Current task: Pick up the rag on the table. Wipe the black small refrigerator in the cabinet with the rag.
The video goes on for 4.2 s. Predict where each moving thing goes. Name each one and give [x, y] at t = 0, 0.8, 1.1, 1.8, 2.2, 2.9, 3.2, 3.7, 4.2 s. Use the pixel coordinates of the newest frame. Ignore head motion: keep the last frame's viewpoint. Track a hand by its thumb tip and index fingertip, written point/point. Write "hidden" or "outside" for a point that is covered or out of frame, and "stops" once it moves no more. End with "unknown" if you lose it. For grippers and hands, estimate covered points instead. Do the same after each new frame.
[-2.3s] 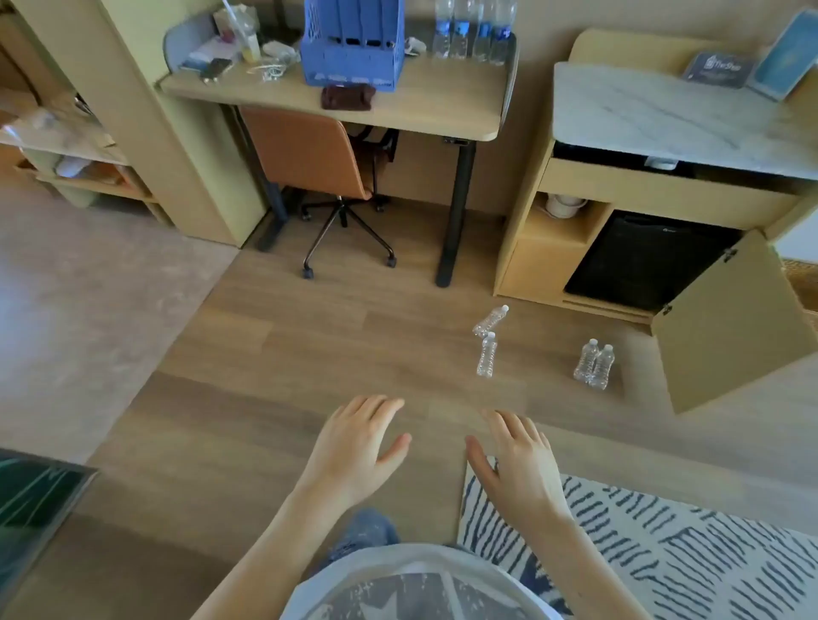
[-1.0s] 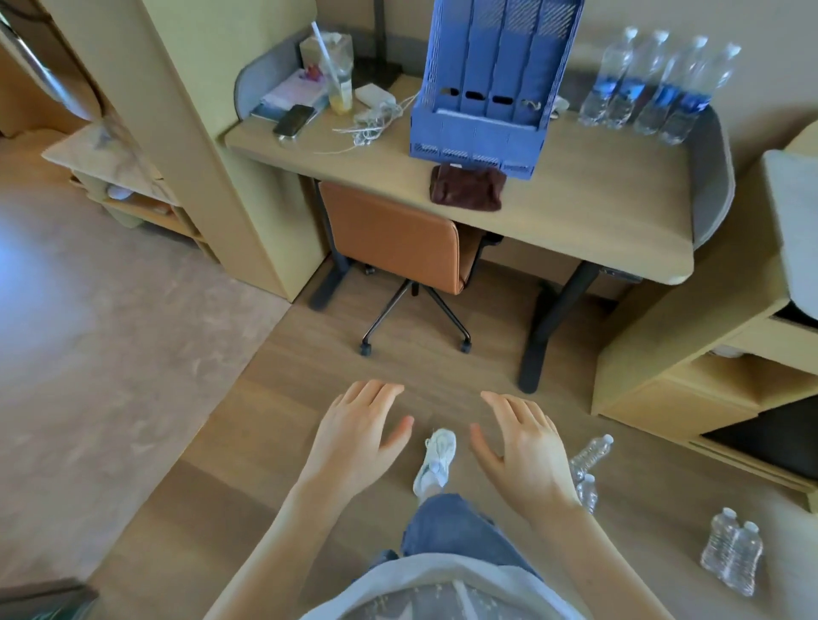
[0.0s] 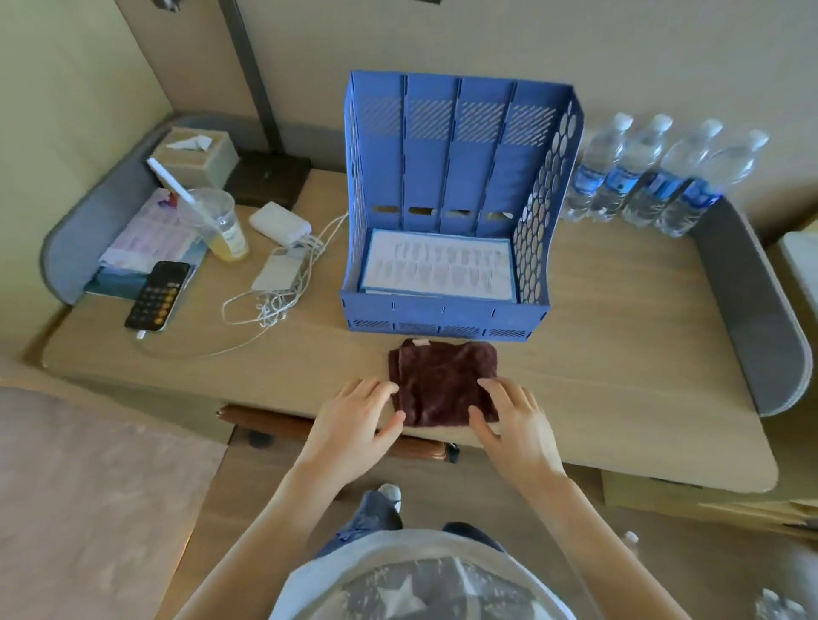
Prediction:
dark brown rag: [442, 381] [436, 386] [434, 385] [630, 556] outside outside outside hidden hidden
left hand: [400, 412]/[395, 392] [393, 365]/[395, 357] [389, 368]/[390, 364] [563, 476]/[553, 465] outside outside outside outside unknown
right hand: [476, 409]/[482, 387] [449, 398]/[466, 364] [438, 400]/[454, 372] [635, 547]/[687, 538] outside outside outside unknown

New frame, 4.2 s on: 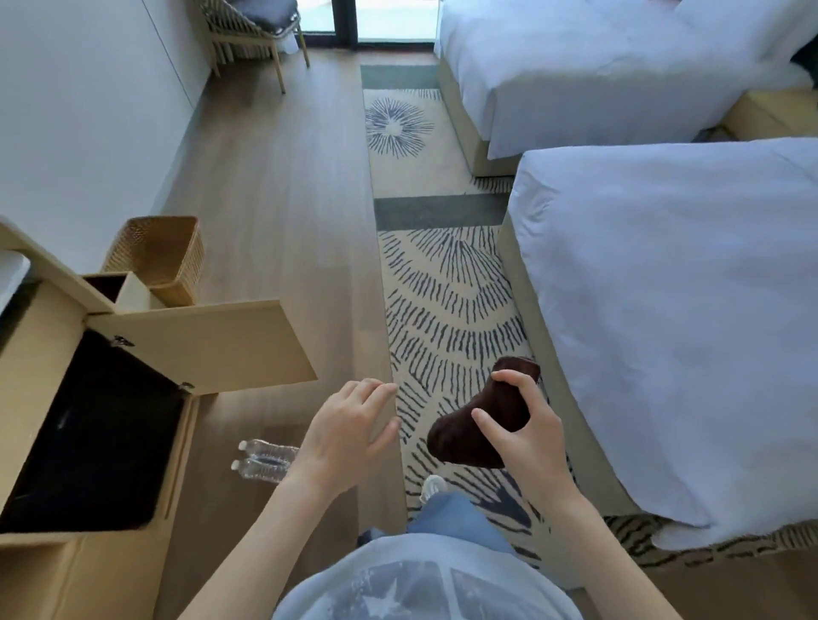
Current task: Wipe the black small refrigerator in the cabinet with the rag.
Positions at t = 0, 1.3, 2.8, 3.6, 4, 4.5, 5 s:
dark brown rag: [478, 422] [246, 247] [106, 409] [158, 451] [144, 444] [101, 438] [79, 448]
left hand: [396, 418]/[393, 391] [208, 308]/[195, 315] [87, 462]/[67, 467] [151, 474]/[137, 471] [126, 478]/[108, 473] [54, 488]/outside [53, 491]/outside
right hand: [474, 413]/[490, 379] [250, 251]/[219, 218] [110, 410]/[80, 394] [151, 455]/[137, 442] [141, 451]/[125, 437] [94, 447]/[77, 433] [75, 448]/[62, 426]

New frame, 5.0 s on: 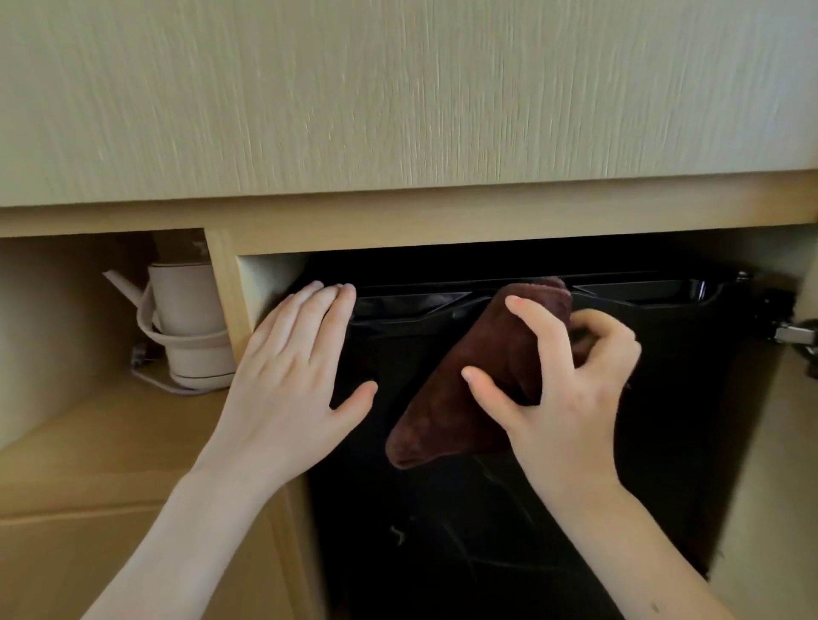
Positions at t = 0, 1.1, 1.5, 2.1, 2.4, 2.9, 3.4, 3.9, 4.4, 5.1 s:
dark brown rag: [476, 377] [419, 402] [412, 415] [400, 423] [403, 442] [399, 441] [546, 420] [595, 431] [610, 411] [637, 481]
left hand: [369, 376]/[340, 292] [331, 389]/[330, 303] [332, 389]/[330, 303] [335, 403]/[336, 316] [332, 411]/[332, 316] [356, 408]/[356, 320] [433, 407]/[451, 328] [462, 404]/[470, 330] stops
right hand: [475, 369]/[521, 307] [393, 401]/[427, 335] [398, 394]/[406, 352] [391, 397]/[391, 353] [394, 423]/[386, 378] [390, 410]/[385, 370] [534, 394]/[544, 344] [587, 400]/[603, 361] [602, 376]/[627, 335] [610, 452]/[610, 411]

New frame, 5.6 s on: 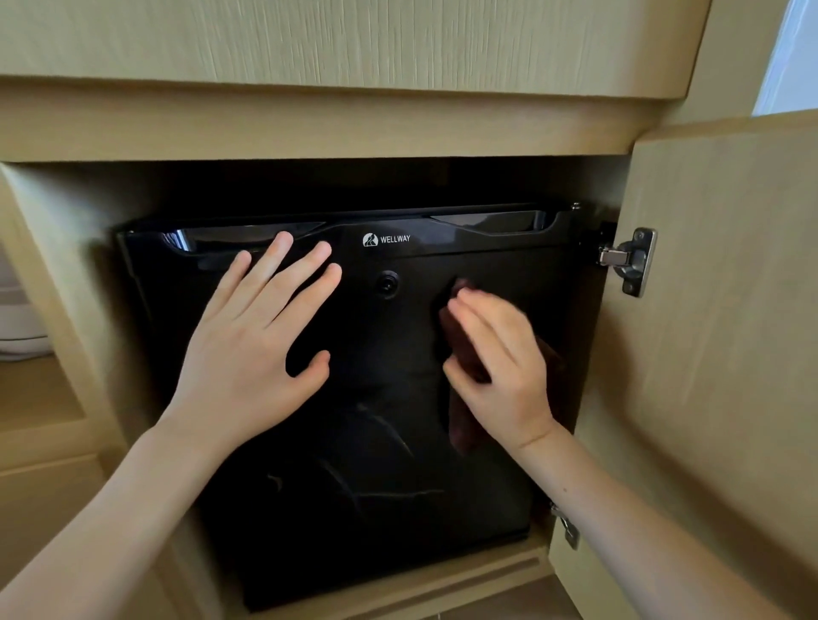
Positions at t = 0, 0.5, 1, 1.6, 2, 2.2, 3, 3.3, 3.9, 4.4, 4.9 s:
dark brown rag: [470, 364] [495, 334] [510, 341] [434, 378] [450, 418] [417, 405] [467, 427] [434, 409] [413, 415] [398, 384] [369, 443]
left hand: [321, 345]/[330, 263] [325, 350]/[336, 267] [320, 350]/[332, 271] [280, 391]/[297, 324] [279, 391]/[298, 324] [279, 391]/[298, 324] [281, 391]/[300, 324] [281, 390]/[300, 324] [280, 389]/[299, 324] [278, 391]/[297, 325] [237, 419]/[266, 356]
right hand: [456, 341]/[460, 298] [493, 304]/[511, 260] [505, 312]/[525, 270] [418, 351]/[416, 310] [412, 399]/[395, 368] [381, 390]/[362, 356] [425, 459]/[395, 449] [411, 381]/[399, 346] [397, 387]/[390, 351] [386, 352]/[393, 312] [339, 406]/[348, 366]

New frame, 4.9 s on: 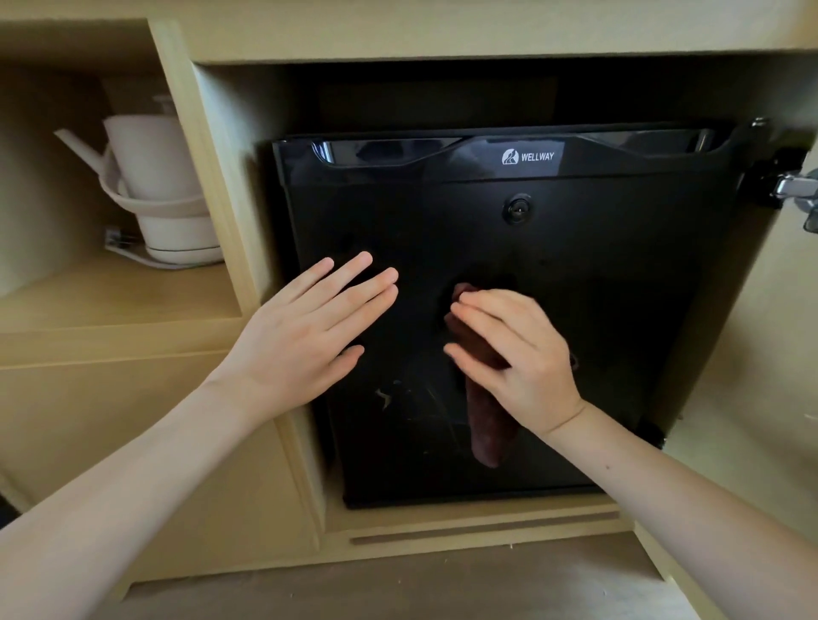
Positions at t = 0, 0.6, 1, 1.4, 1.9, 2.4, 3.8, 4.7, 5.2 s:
dark brown rag: [483, 371] [435, 406] [419, 365] [394, 426] [384, 455] [376, 452] [403, 423] [415, 432] [456, 410]
left hand: [359, 335]/[388, 278] [352, 340]/[381, 279] [353, 343]/[380, 279] [342, 356]/[377, 308] [339, 363]/[375, 314] [339, 362]/[374, 313] [359, 365]/[373, 296] [359, 365]/[378, 298] [393, 315]/[370, 246]
right hand: [454, 333]/[465, 295] [450, 362]/[477, 347] [423, 320]/[443, 304] [392, 381]/[407, 365] [377, 415]/[388, 393] [368, 418]/[379, 394] [405, 380]/[420, 360] [417, 399]/[432, 381] [476, 367]/[504, 352]

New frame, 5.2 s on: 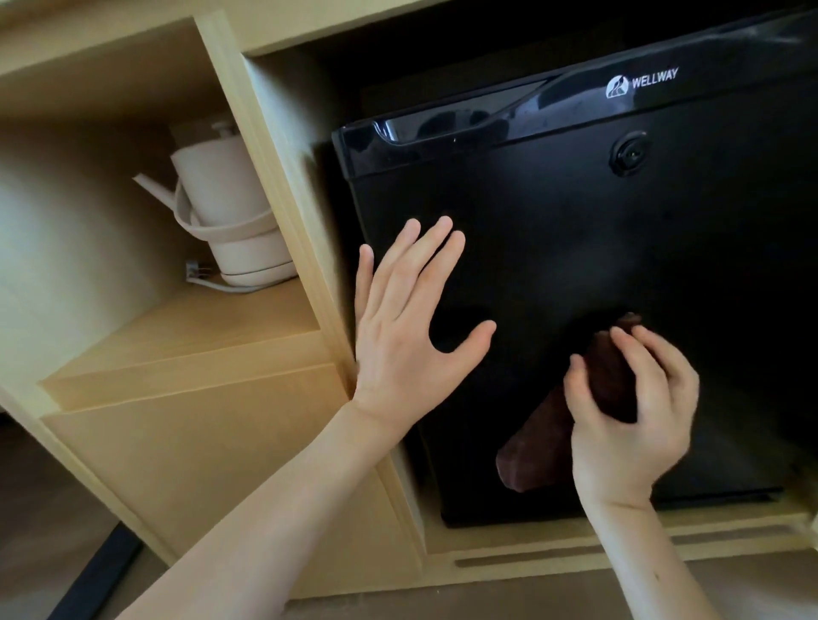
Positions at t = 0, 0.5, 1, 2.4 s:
dark brown rag: [569, 412] [586, 400] [608, 403] [681, 448]
left hand: [480, 309]/[446, 232] [489, 300]/[446, 235] [572, 284]/[558, 193] [576, 307]/[561, 233]
right hand: [586, 358]/[620, 336] [611, 345]/[647, 330] [658, 346]/[698, 336] [774, 403]/[806, 401]

